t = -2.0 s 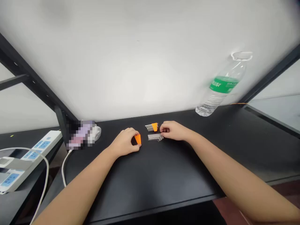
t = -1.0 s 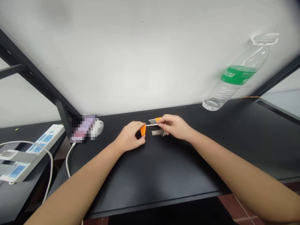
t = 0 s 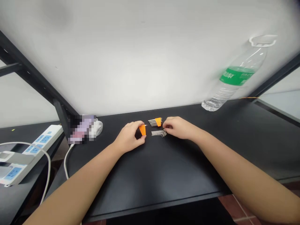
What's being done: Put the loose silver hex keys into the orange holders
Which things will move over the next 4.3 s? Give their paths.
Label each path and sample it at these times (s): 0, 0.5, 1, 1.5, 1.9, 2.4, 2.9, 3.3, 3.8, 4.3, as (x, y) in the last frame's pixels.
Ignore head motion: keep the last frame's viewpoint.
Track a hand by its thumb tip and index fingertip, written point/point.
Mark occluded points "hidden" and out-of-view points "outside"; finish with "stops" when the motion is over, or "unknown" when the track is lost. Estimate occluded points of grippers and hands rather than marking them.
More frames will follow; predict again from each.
silver hex key: (157, 131) (155, 129) (152, 127) (152, 128) (151, 128) (144, 128) hidden hidden hidden hidden
silver hex key: hidden hidden hidden hidden hidden (157, 133) (158, 133) (153, 129) (147, 131) (145, 131)
right hand: (166, 129)/(165, 131) (165, 130)/(163, 131) (160, 126)/(156, 128) (160, 126)/(156, 128) (159, 128)/(153, 130) (165, 129)/(163, 131) (166, 133)/(166, 134) (161, 129)/(159, 130) (155, 136)/(148, 136) (165, 135)/(165, 136)

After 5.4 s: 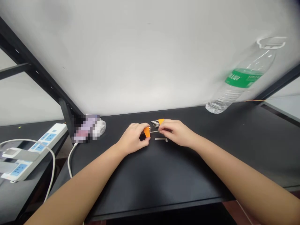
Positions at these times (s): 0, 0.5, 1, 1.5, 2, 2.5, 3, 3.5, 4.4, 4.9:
silver hex key: hidden hidden (161, 138) (160, 136) (156, 133) (155, 133) (156, 133) (155, 132) (150, 134) hidden
small silver hex key: hidden hidden hidden (163, 143) (163, 143) (163, 143) (163, 143) (163, 143) (161, 136) (156, 135)
right hand: (163, 131)/(162, 134) (157, 137)/(153, 139) (169, 137)/(170, 139) (168, 138)/(167, 139) (163, 133)/(160, 137) (162, 133)/(159, 135) (162, 132)/(159, 136) (161, 132)/(157, 135) (168, 140)/(167, 141) (164, 137)/(164, 140)

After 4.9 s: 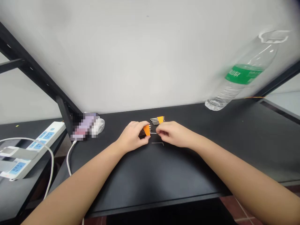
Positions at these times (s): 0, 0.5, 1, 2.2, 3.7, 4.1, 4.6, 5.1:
orange hex key holder: (147, 131) (147, 130) (146, 130) (147, 130) hidden hidden hidden (139, 125)
orange hex key holder: (160, 120) (160, 120) (160, 120) (160, 120) (157, 126) (151, 135) (149, 129) (152, 133)
small silver hex key: (158, 142) (158, 142) (158, 142) (154, 134) hidden hidden hidden hidden
bunch of silver hex keys: (155, 121) (155, 121) (155, 121) (155, 121) (153, 126) (148, 135) (152, 127) (149, 136)
left hand: (147, 137)/(149, 126) (147, 137)/(149, 125) (148, 136)/(149, 125) (147, 136)/(149, 125) (148, 136)/(150, 126) (154, 141)/(153, 132) (151, 133)/(150, 131) (157, 138)/(153, 136)
right hand: (163, 134)/(162, 137) (161, 132)/(159, 135) (154, 133)/(154, 135) (161, 138)/(162, 139) (161, 130)/(155, 123) (157, 139)/(151, 132) (150, 130)/(151, 126) (151, 124)/(155, 127)

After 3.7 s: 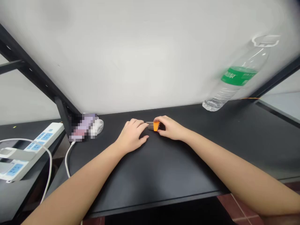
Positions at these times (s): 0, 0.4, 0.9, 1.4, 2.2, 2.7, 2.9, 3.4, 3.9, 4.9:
orange hex key holder: (156, 126) (150, 135) (148, 129) (151, 134) (148, 133) (148, 139) (148, 139) (147, 136) (144, 132) (144, 130)
bunch of silver hex keys: (151, 126) (147, 135) (150, 126) (147, 135) (150, 130) (156, 129) (157, 129) (155, 129) (157, 131) (157, 131)
silver hex key: hidden hidden hidden hidden hidden hidden hidden hidden (158, 128) (152, 125)
left hand: (147, 136)/(149, 126) (153, 141)/(151, 133) (150, 134)/(149, 132) (155, 138)/(151, 136) (153, 139)/(145, 139) (153, 144)/(144, 141) (153, 145)/(144, 142) (153, 143)/(147, 137) (149, 138)/(144, 133) (148, 136)/(146, 128)
right hand: (160, 131)/(154, 123) (156, 140)/(150, 132) (149, 130)/(149, 127) (150, 125)/(154, 127) (152, 123)/(153, 127) (159, 121)/(163, 125) (160, 122)/(164, 124) (166, 135)/(157, 126) (166, 127)/(162, 127) (162, 125)/(159, 127)

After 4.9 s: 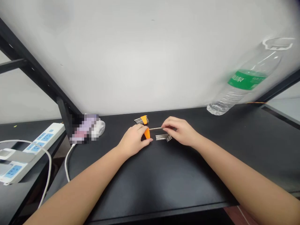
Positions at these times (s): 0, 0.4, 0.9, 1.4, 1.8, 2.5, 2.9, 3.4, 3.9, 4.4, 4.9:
silver hex key: (156, 128) (158, 129) (153, 132) (149, 130) (150, 129) hidden hidden hidden hidden hidden hidden
silver hex key: hidden hidden hidden (163, 135) (164, 137) (159, 130) (158, 131) (157, 130) (155, 132) (151, 129) hidden
silver hex key: hidden hidden hidden hidden (163, 138) (163, 138) (163, 138) (163, 138) (164, 138) (164, 137) (159, 130)
left hand: (152, 140)/(150, 132) (153, 142)/(151, 132) (154, 145)/(154, 136) (152, 142)/(153, 130) (152, 143)/(153, 128) (153, 142)/(152, 126) (153, 142)/(152, 127) (153, 141)/(152, 125) (155, 143)/(154, 129) (153, 140)/(153, 127) (153, 140)/(152, 126)
right hand: (167, 129)/(163, 130) (167, 128)/(163, 131) (162, 136)/(154, 138) (174, 134)/(173, 135) (172, 140)/(172, 139) (166, 130)/(164, 132) (165, 131)/(162, 133) (166, 130)/(163, 133) (161, 137)/(156, 139) (173, 138)/(173, 138) (166, 130)/(165, 132)

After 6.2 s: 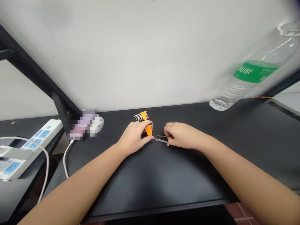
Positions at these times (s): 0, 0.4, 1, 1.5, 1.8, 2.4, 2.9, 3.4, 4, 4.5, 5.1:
silver hex key: (162, 136) (157, 130) (153, 131) (150, 130) hidden hidden hidden hidden hidden hidden hidden
small silver hex key: hidden hidden hidden (162, 140) (162, 140) (162, 141) (164, 136) (157, 132) (154, 133) (152, 132) hidden
small silver hex key: hidden hidden hidden hidden hidden hidden hidden hidden hidden (161, 142) (158, 135)
right hand: (170, 139)/(171, 138) (164, 130)/(164, 133) (159, 134)/(156, 137) (170, 139)/(170, 141) (170, 141)/(169, 142) (169, 140)/(170, 141) (171, 138)/(172, 140) (165, 133)/(161, 136) (162, 137)/(160, 138) (167, 142)/(168, 143) (164, 136)/(165, 138)

